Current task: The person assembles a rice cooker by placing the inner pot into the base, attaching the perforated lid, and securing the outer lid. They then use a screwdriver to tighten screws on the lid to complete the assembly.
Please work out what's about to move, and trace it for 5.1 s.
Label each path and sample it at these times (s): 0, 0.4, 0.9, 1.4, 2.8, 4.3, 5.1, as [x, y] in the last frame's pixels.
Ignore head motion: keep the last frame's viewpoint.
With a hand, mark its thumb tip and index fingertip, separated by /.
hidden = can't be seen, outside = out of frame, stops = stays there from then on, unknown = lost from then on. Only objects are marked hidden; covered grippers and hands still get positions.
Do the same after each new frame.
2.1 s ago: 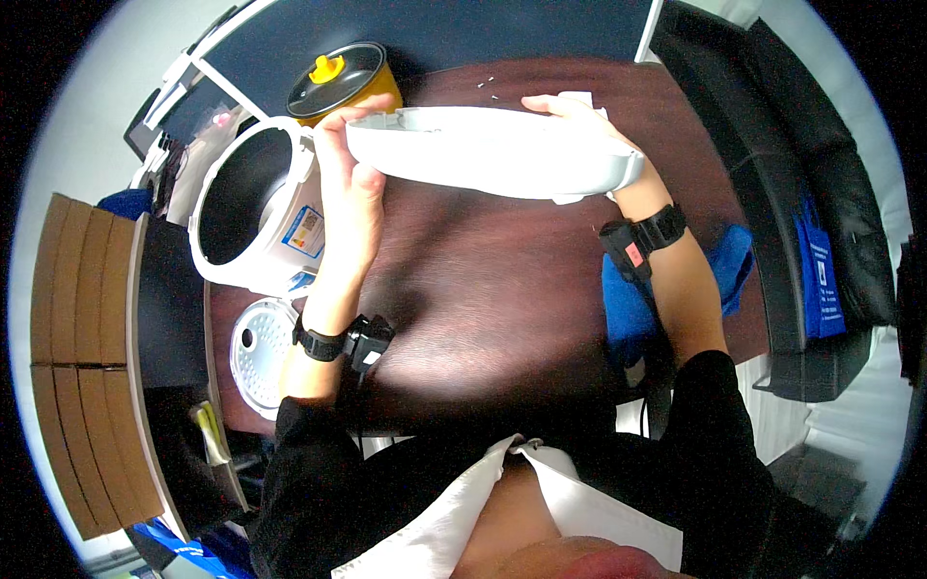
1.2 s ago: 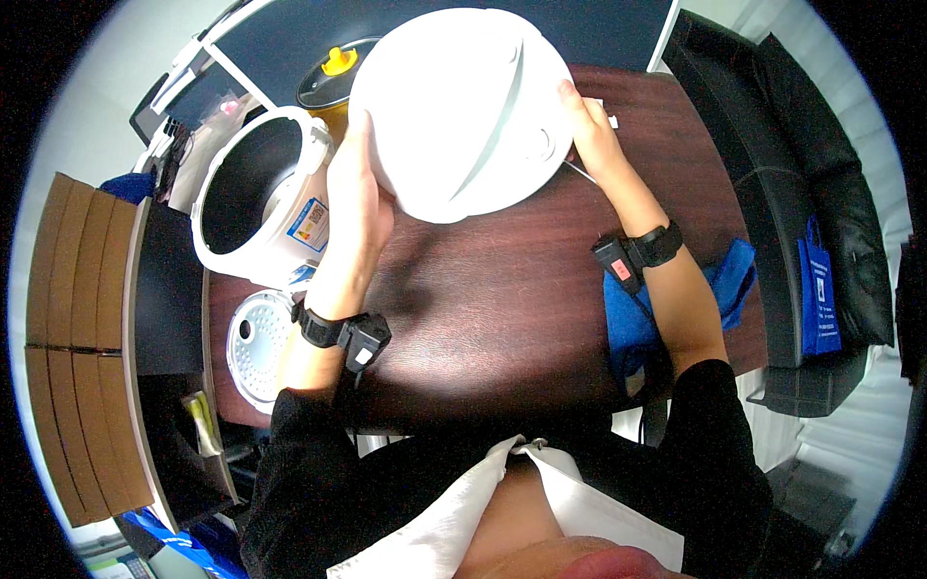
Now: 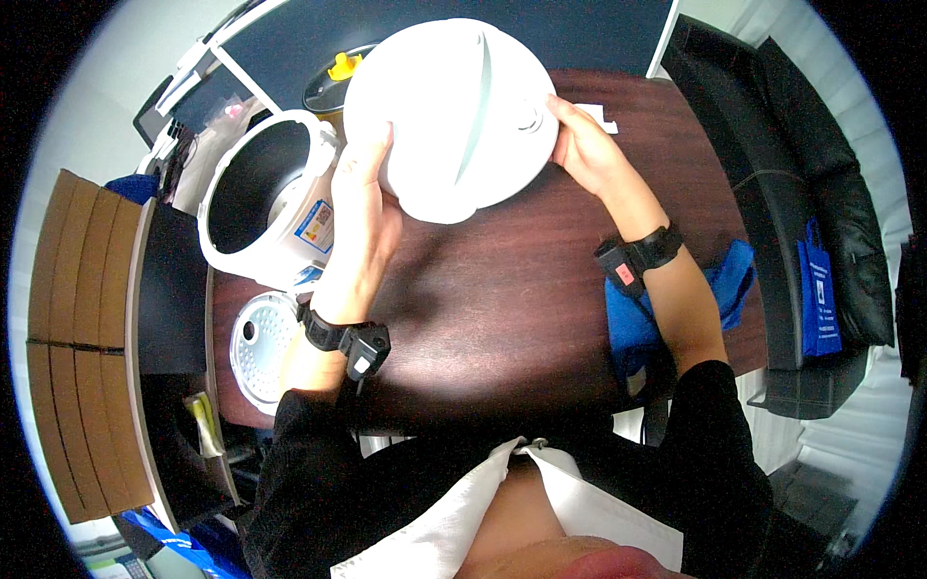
white rice cooker outer lid: [450, 117] [452, 118] [460, 130] [491, 136] [440, 155] [475, 188] [464, 221]
left hand: [382, 128]/[384, 115] [388, 130]/[390, 116] [388, 129]/[398, 121] [436, 150]/[383, 108] [317, 167]/[371, 112] [508, 239]/[481, 144] [421, 272]/[414, 220]
right hand: [545, 96]/[518, 99] [534, 107]/[512, 104] [539, 112]/[512, 107] [542, 99]/[524, 91] [488, 205]/[509, 201] [549, 129]/[555, 135] [518, 196]/[501, 176]

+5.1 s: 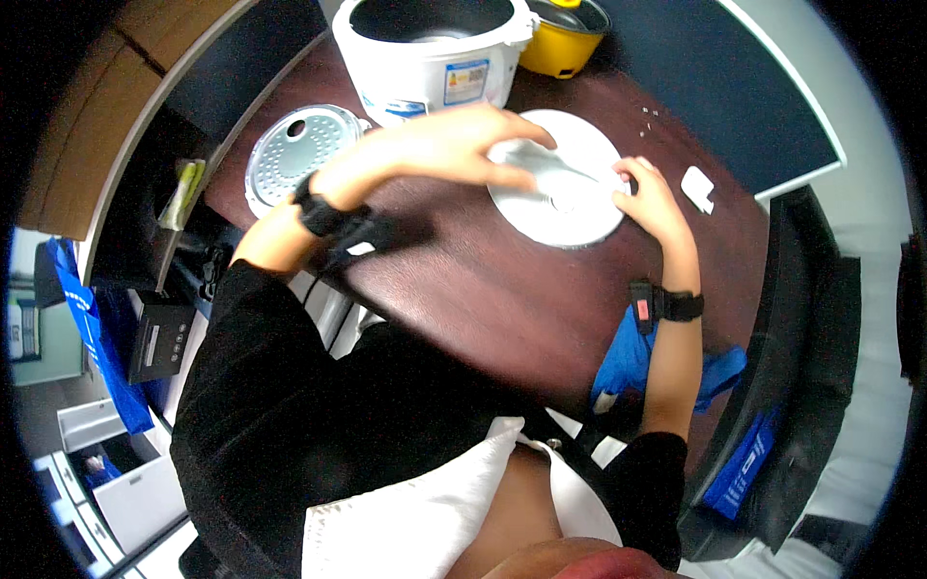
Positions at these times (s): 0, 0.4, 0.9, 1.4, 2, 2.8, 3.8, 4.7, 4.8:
white rice cooker outer lid: [559, 178] [553, 177] [604, 129] outside [693, 28] [702, 63] [575, 44] [677, 36] [678, 36]
white rice cooker body: [432, 55] [432, 55] [444, 57] [477, 68] [483, 70] [462, 70] stops
left hand: [528, 184]/[548, 143] [341, 4]/outside [372, 33]/outside [425, 47]/[412, 16] [399, 24]/outside [519, 40]/outside outside [343, 195]/[332, 130] [347, 185]/[345, 128]
right hand: [615, 195]/[614, 171] [588, 184]/[599, 157] [637, 141]/[641, 143] outside [687, 86]/[688, 81] [680, 122]/[689, 114] [689, 129]/[705, 119] [707, 151]/[726, 141] [708, 149]/[730, 144]

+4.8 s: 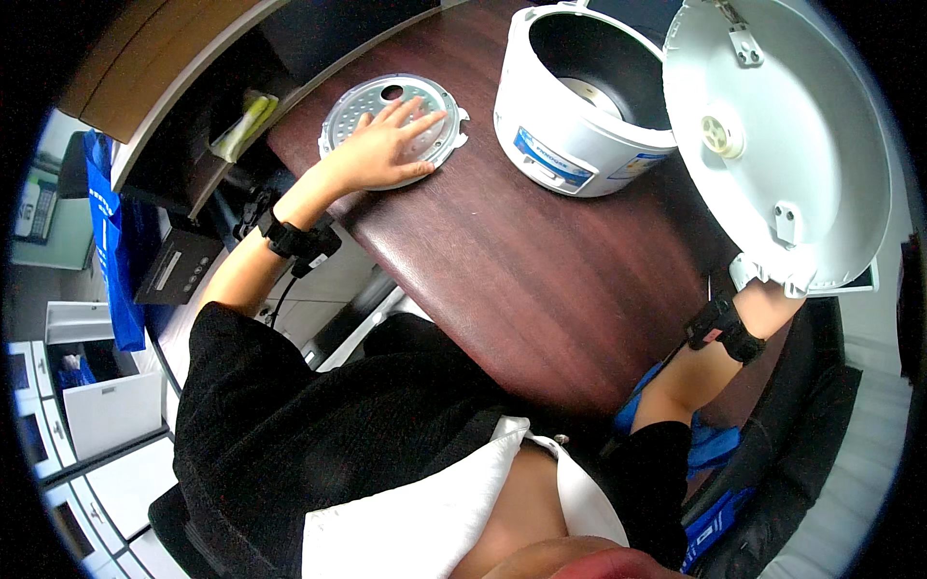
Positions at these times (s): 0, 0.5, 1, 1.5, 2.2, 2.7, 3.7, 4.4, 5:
white rice cooker outer lid: [778, 142] [768, 144] [776, 142] [786, 159] [770, 175] [795, 184] [791, 169] [782, 159] [797, 133]
perforated metal inner lid: [391, 130] [394, 131] [392, 131] [391, 131] [373, 134] [396, 67] [600, 56] [595, 60] [603, 59]
left hand: [427, 172]/[441, 115] [422, 167]/[446, 121] [372, 134]/[327, 115] [337, 113]/[326, 113] [320, 97]/[327, 99] [296, 17]/[311, 14] outside [558, 4]/outside [511, 16]/[515, 4]
right hand: [769, 252]/[787, 253] [768, 250]/[789, 242] [777, 256]/[810, 250] [777, 240]/[799, 220] [785, 169]/[804, 149] [799, 167]/[816, 148] [795, 141]/[811, 126] [789, 129]/[806, 113] [790, 140]/[805, 125]

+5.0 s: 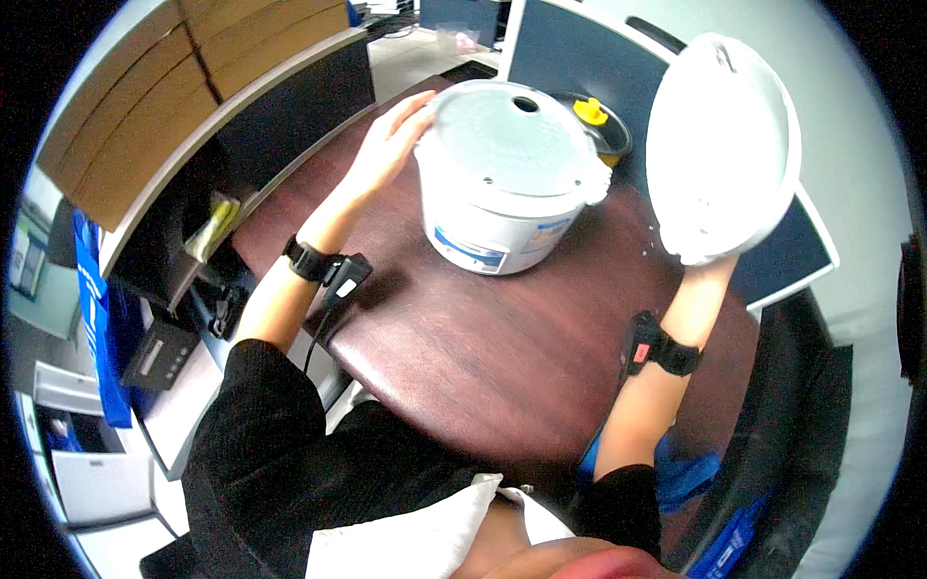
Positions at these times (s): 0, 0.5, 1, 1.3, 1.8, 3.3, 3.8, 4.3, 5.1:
white rice cooker outer lid: [723, 149] [718, 147] [728, 158] [719, 141] [710, 135] [696, 130] [670, 119] [665, 112] [655, 119]
white rice cooker body: [501, 197] [485, 191] [482, 190] [493, 192] [498, 188] stops
left hand: [429, 112]/[436, 96] [443, 117]/[450, 99] [437, 126]/[449, 102] [432, 124]/[444, 101] [430, 123]/[447, 97] [429, 121]/[452, 94] [429, 126]/[446, 100] [445, 133]/[450, 103] unknown
right hand: [716, 160]/[729, 138] [708, 155]/[719, 132] [700, 153]/[710, 131] [681, 131]/[689, 108] [653, 125]/[658, 102] [637, 135]/[642, 111] [621, 167]/[627, 140] [619, 160]/[625, 134] [624, 117]/[627, 101]

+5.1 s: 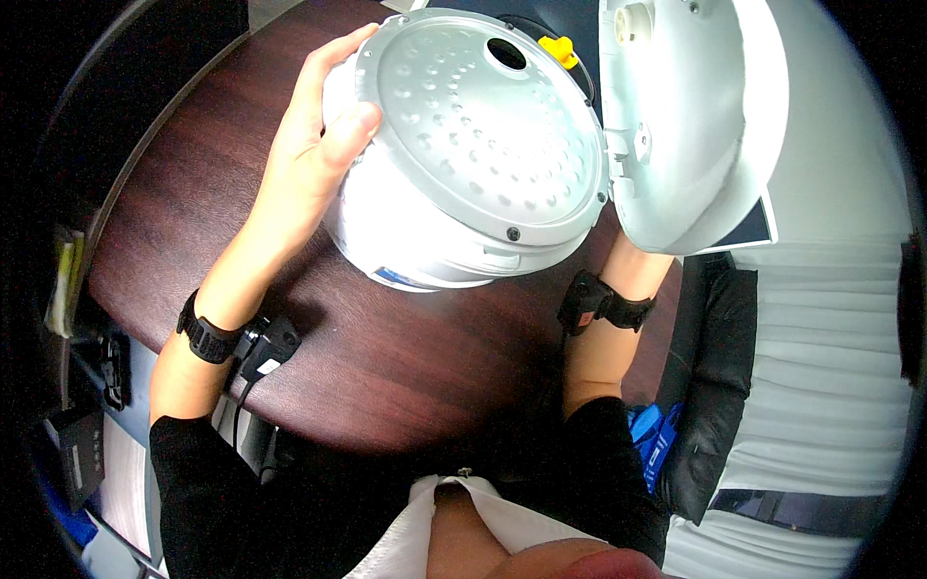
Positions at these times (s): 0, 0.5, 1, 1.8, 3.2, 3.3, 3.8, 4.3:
white rice cooker outer lid: [692, 116] [693, 115] [692, 121] [641, 121] [480, 143] [477, 144] [481, 145] [530, 180]
white rice cooker body: [455, 182] [450, 181] [445, 184] [441, 187] [400, 249] [399, 250] [401, 245] [419, 249]
perforated metal inner lid: [480, 128] [475, 128] [467, 133] [463, 135] hidden hidden hidden hidden
right hand: [653, 100]/[650, 70] [643, 100]/[638, 71] [637, 99]/[631, 70] [651, 115]/[632, 74] [547, 109]/[539, 86] [536, 103]/[533, 88] [541, 115]/[535, 87] [621, 186]/[616, 133]

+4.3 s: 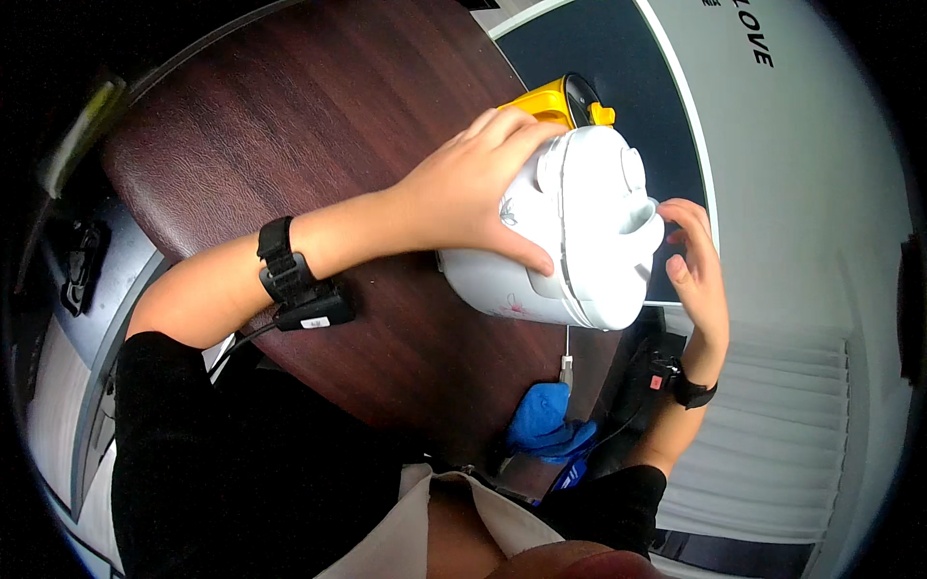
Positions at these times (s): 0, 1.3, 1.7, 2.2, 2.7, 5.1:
white rice cooker outer lid: [608, 227] [612, 237] [611, 240] [611, 225] [614, 233] [728, 220]
white rice cooker body: [514, 246] hidden [532, 262] [551, 267] [555, 277] [586, 248]
right hand: [663, 253]/[662, 214] [641, 197]/[642, 233] [650, 201]/[638, 228] [629, 181]/[620, 179] [635, 183]/[624, 180] [809, 199]/[770, 180]

